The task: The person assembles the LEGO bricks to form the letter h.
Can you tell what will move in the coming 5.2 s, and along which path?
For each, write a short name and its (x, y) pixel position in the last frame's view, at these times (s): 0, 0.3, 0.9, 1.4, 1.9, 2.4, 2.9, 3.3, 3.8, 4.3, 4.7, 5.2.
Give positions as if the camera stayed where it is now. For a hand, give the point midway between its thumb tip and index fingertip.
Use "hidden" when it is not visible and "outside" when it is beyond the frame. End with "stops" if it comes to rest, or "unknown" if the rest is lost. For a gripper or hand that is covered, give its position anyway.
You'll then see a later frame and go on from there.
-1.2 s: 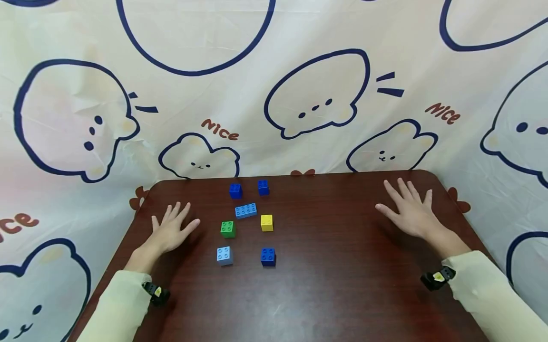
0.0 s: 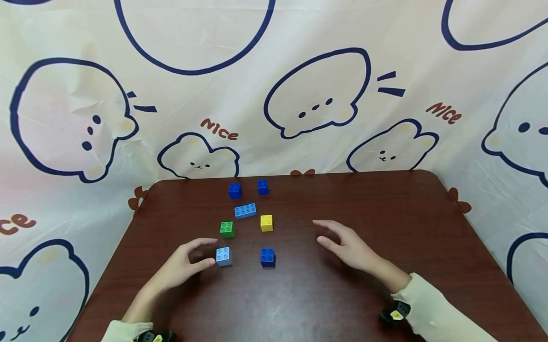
light blue square LEGO brick: (223, 256) (223, 256) (223, 256) (224, 255) (224, 255) (224, 256) (224, 255) (225, 255) (232, 250) (249, 241) (261, 233) (280, 228)
dark blue square LEGO brick: (268, 257) (268, 257) (268, 257) (268, 256) (271, 255) (294, 248) (312, 243) stops
left hand: (210, 250) (216, 255) (217, 255) (218, 255) (218, 254) (218, 254) (219, 254) (220, 253) (226, 248) (243, 238) (255, 232) (274, 226)
right hand: (309, 230) (293, 238) (267, 251) (260, 253) (263, 253) (286, 245) (304, 242) stops

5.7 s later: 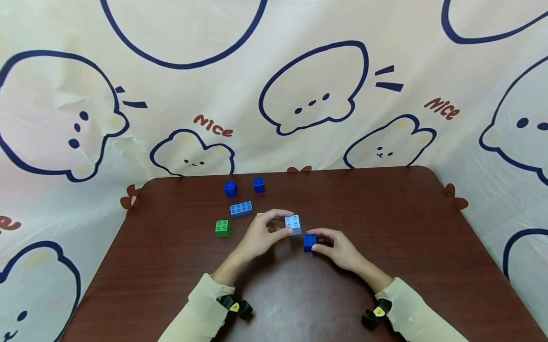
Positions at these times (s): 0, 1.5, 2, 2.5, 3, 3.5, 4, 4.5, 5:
light blue square LEGO brick: (293, 224) (309, 233) stops
left hand: (287, 222) (304, 231) (306, 231) stops

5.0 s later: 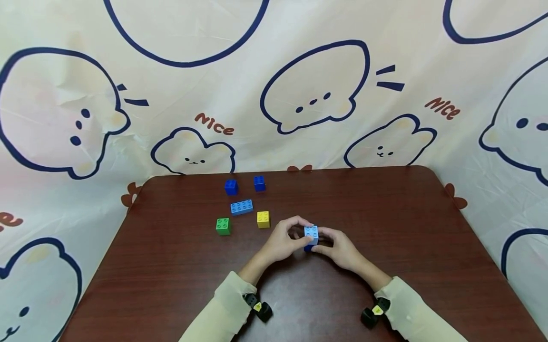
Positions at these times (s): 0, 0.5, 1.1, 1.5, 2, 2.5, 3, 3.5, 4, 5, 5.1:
light blue square LEGO brick: (311, 235) (311, 234) (310, 234) (311, 234) (310, 235) (312, 236) (319, 236) (324, 235) stops
dark blue square LEGO brick: (309, 248) (309, 248) (309, 248) (309, 248) (309, 247) (309, 248) (316, 248) (321, 248) stops
left hand: (308, 233) (308, 233) (308, 233) (307, 233) (295, 228) (263, 221) (229, 212) (214, 215) (216, 221) stops
right hand: (303, 240) (303, 240) (304, 239) (303, 239) (304, 239) (305, 241) (312, 240) (317, 240) (318, 239) (326, 232) (327, 228)

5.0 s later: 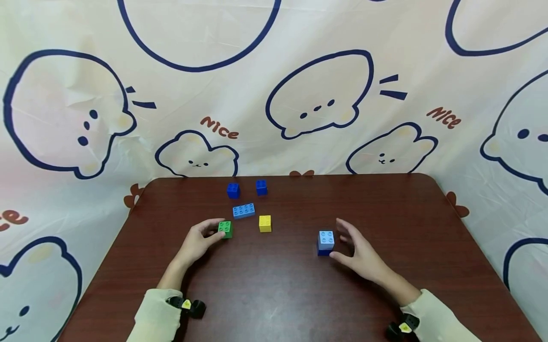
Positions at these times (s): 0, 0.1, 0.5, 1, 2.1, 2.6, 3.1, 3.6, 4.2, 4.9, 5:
green square LEGO brick: (225, 229) (225, 229) (225, 228) (225, 228) (225, 228) (225, 228) (225, 228) (225, 228) (224, 226) (236, 220) (239, 219)
left hand: (219, 226) (219, 226) (220, 226) (218, 226) (218, 227) (218, 226) (219, 227) (219, 226) (218, 224) (230, 216) (232, 215)
right hand: (328, 237) (330, 233) (315, 226) (276, 227) (258, 220) stops

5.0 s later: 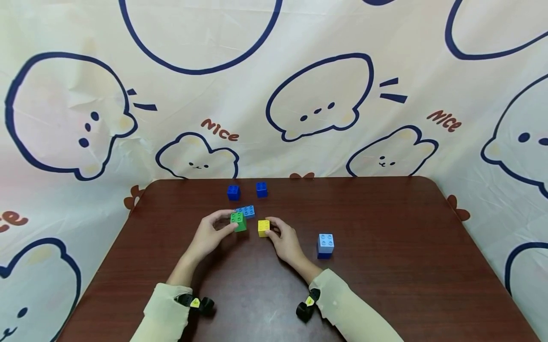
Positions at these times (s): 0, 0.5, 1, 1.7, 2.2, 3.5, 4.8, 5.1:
green square LEGO brick: (238, 221) (251, 218) (260, 220) (262, 220) (263, 221) (263, 221) (264, 224) (265, 226)
left hand: (232, 217) (245, 215) (254, 218) (257, 217) (258, 217) (259, 217) (260, 221) (260, 223)

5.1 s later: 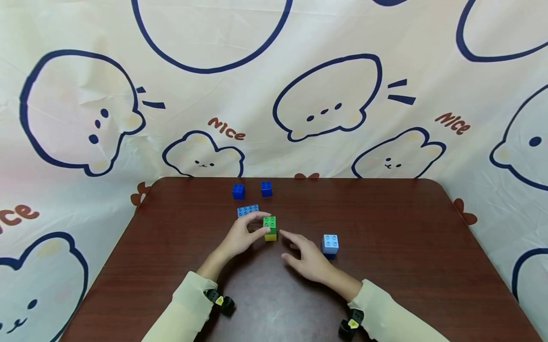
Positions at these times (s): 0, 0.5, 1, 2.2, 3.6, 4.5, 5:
light blue square LEGO brick: (330, 243) (330, 243) (330, 243) (330, 244) (325, 236) stops
dark blue square LEGO brick: (330, 256) (330, 256) (330, 256) (329, 257) (321, 249) stops
green square LEGO brick: (270, 225) (271, 229) (273, 232) (283, 236) (298, 235) (303, 233) (304, 234)
yellow square LEGO brick: (271, 237) (272, 242) (275, 246) (285, 249) (300, 249) (305, 246) (305, 247)
left hand: (265, 222) (267, 229) (268, 234) (278, 238) (293, 239) (298, 237) (299, 238)
right hand: (276, 243) (293, 258) (327, 261) (326, 241) (317, 239) stops

